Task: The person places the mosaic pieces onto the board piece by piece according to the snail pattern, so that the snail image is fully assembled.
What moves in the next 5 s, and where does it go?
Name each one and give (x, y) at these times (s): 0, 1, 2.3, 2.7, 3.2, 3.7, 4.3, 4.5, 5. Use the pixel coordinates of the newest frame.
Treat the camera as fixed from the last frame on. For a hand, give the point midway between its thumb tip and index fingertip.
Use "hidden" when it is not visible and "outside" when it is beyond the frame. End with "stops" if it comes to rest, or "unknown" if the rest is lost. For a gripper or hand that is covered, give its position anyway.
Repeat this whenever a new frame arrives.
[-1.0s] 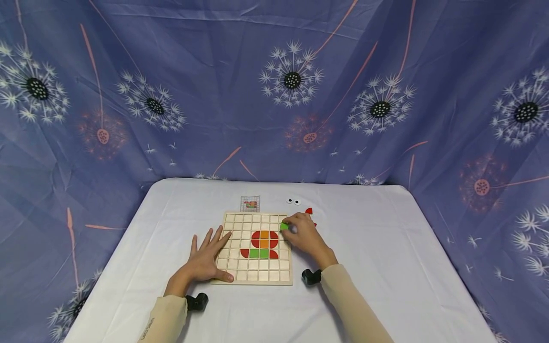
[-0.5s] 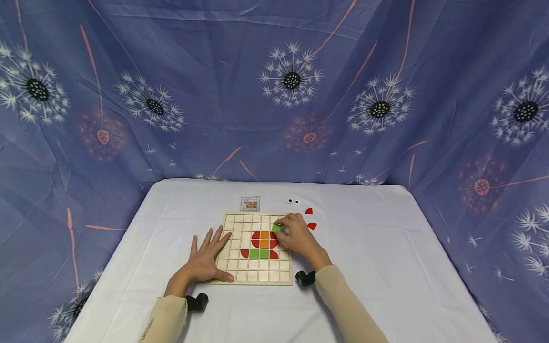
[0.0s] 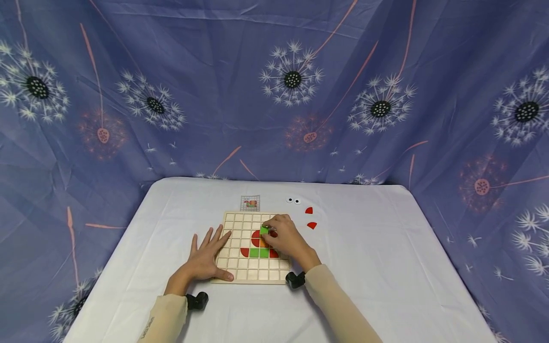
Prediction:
green square tile: (264, 231) (247, 241) stops
red quarter-circle tile: (312, 225) (312, 225) (312, 225) (312, 225) (312, 225) (312, 225) (311, 227) (308, 226) (288, 225)
right hand: (262, 233) (243, 244) (248, 241) (265, 235) (288, 227) (311, 228) (311, 230) (307, 229) (286, 228)

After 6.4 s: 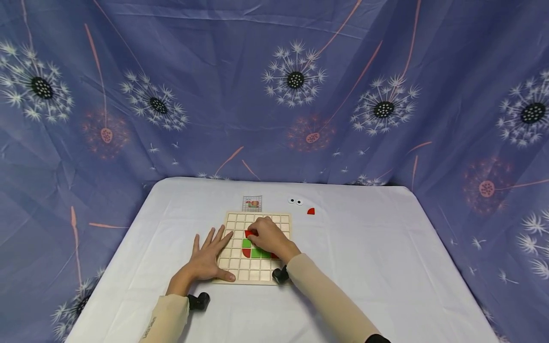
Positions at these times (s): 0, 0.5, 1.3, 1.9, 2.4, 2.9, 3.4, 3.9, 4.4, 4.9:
red quarter-circle tile: (311, 212) (311, 212) (311, 212) (311, 211) (311, 211) (309, 212) (298, 215) (281, 214) (264, 219) (250, 224)
right hand: (246, 236) (245, 235) (271, 220) (308, 211) (313, 212) (311, 214) (298, 216) (280, 216) (263, 220) (248, 226)

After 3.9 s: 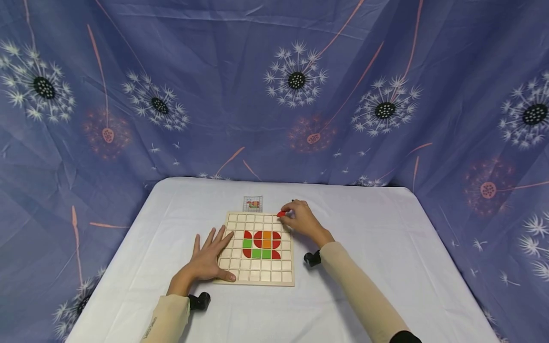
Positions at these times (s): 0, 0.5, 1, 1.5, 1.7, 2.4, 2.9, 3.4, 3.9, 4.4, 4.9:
red quarter-circle tile: (281, 214) (264, 219) (250, 225) (245, 230) (243, 232) (240, 235) stops
right hand: (280, 217) (263, 221) (249, 226) (244, 230) (241, 232) (238, 237) (237, 237) (255, 220) (289, 199) (299, 202) (298, 203)

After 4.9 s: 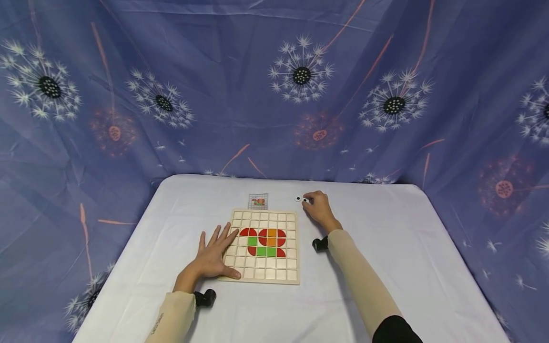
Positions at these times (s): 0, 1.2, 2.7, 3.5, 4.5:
white eye tile with black dot: (305, 200) (270, 210) (254, 224) stops
right hand: (304, 200) (267, 211) (251, 224) (279, 205) (297, 199)

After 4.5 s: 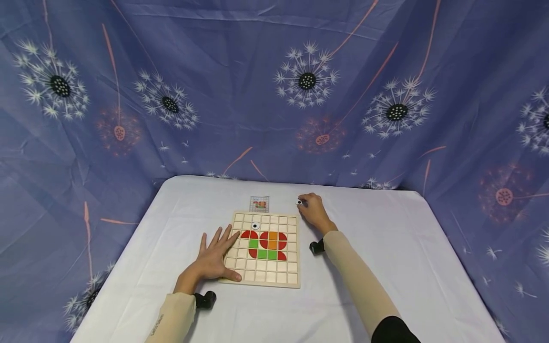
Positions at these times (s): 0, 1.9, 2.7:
white eye tile with black dot: (299, 202) (258, 220) (248, 225)
right hand: (298, 202) (254, 222) (244, 226)

